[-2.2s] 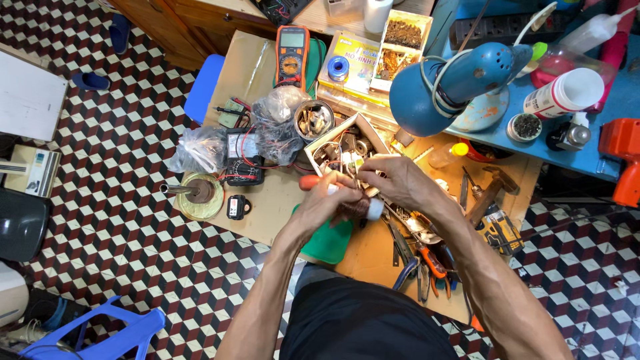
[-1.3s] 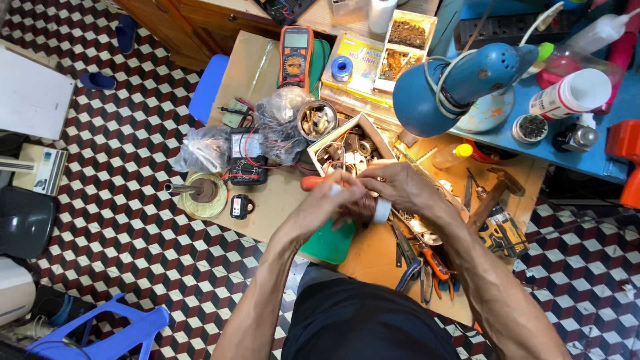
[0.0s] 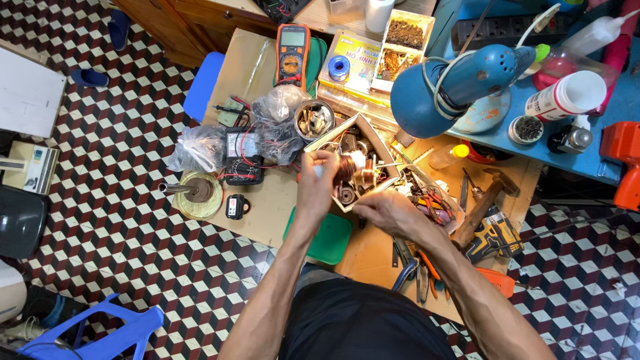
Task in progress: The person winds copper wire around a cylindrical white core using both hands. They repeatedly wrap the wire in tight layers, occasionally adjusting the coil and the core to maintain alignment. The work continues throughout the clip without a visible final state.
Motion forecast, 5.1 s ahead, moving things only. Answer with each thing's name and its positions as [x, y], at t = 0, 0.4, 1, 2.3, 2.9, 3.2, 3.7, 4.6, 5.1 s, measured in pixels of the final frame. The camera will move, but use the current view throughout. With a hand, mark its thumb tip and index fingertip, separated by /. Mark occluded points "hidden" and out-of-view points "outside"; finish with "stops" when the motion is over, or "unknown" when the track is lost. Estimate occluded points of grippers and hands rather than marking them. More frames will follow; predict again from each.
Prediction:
white cylindrical core wound with copper wire: [343, 167] [344, 174] [348, 175] [340, 173] [353, 187] [358, 215] [357, 217] [344, 228] [344, 224]
left hand: [333, 159]/[330, 160] [335, 162]/[331, 161] [334, 164]/[339, 166] [330, 161]/[328, 162] [342, 179]/[342, 178] [359, 201]/[355, 202] [360, 201]/[359, 201] [344, 215]/[337, 217] [345, 201]/[337, 206]
right hand: [357, 210]/[358, 209] [357, 208]/[358, 207] [359, 196]/[358, 194] [357, 210]/[355, 209] [361, 197]/[355, 190] [368, 185]/[366, 184] [371, 184]/[369, 184] [385, 173]/[386, 187] [363, 196]/[362, 193]

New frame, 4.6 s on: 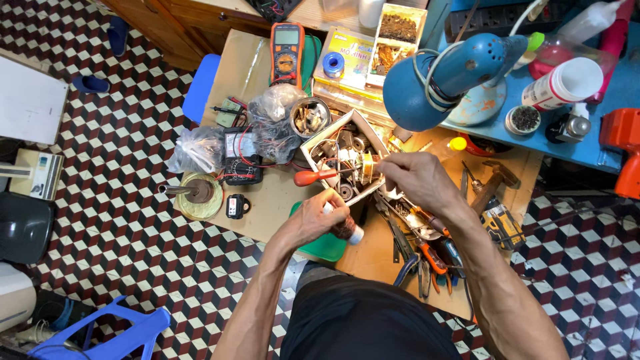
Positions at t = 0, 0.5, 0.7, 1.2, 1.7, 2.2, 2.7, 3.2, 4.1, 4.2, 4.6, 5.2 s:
white cylindrical core wound with copper wire: [343, 225] [343, 221] [334, 180] [329, 186] [338, 184] [339, 187] [346, 207] [341, 195] [376, 201] [379, 198] [403, 187] [402, 194]
red-handled screwdriver: [316, 177] [316, 177] [316, 177] [316, 177] [316, 177] [316, 177] [316, 177] [316, 177] [316, 177] [316, 177] [323, 141] [316, 150]
small bobbin of copper wire: [366, 167] [366, 167] [366, 167] [366, 167] [366, 167] [366, 167] [366, 167] [366, 167] [366, 167] [366, 167] [350, 136] [348, 133]
left hand: [343, 213]/[336, 214] [343, 199]/[335, 203] [319, 162]/[322, 168] [317, 169]/[320, 175] [327, 165]/[324, 168] [330, 168]/[324, 169] [350, 182]/[341, 184] [336, 189]/[343, 183] [357, 189]/[354, 147] [364, 184]/[359, 148] [345, 149]/[346, 147] [342, 131]/[352, 139]
right hand: [382, 169]/[384, 183] [360, 192]/[360, 189] [348, 214]/[345, 210] [349, 213]/[348, 212] [359, 210]/[358, 209] [353, 214]/[356, 213] [354, 192]/[355, 190] [348, 195]/[352, 186] [390, 193]/[392, 185] [391, 190]/[392, 182] [419, 182]/[418, 170] [420, 188]/[421, 177]

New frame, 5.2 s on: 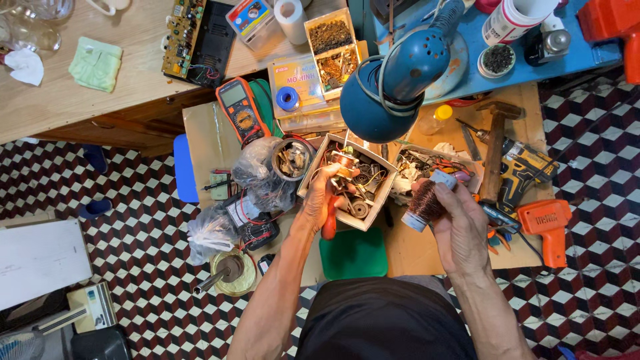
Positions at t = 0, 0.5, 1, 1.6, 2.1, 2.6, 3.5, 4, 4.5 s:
white cylindrical core wound with copper wire: [428, 201] [410, 214] [401, 228] [353, 228] [352, 219] [343, 219] [348, 239] [381, 233] [391, 242]
small bobbin of copper wire: [344, 163] [345, 166] [351, 197] stops
left hand: [336, 164]/[349, 163] [341, 164]/[330, 155] [413, 248]/[389, 214] [373, 251]/[353, 223] [366, 224]/[343, 211] [355, 229]/[335, 209] [338, 256]/[338, 232] [390, 237]/[377, 219] [398, 242]/[388, 229]
right hand: [443, 189]/[438, 175] [421, 203]/[416, 191] [414, 215]/[410, 200] [381, 223]/[371, 222] [377, 224]/[372, 217] [381, 221]/[376, 211] [371, 225]/[366, 224] [387, 218]/[384, 211] [389, 166]/[397, 171]

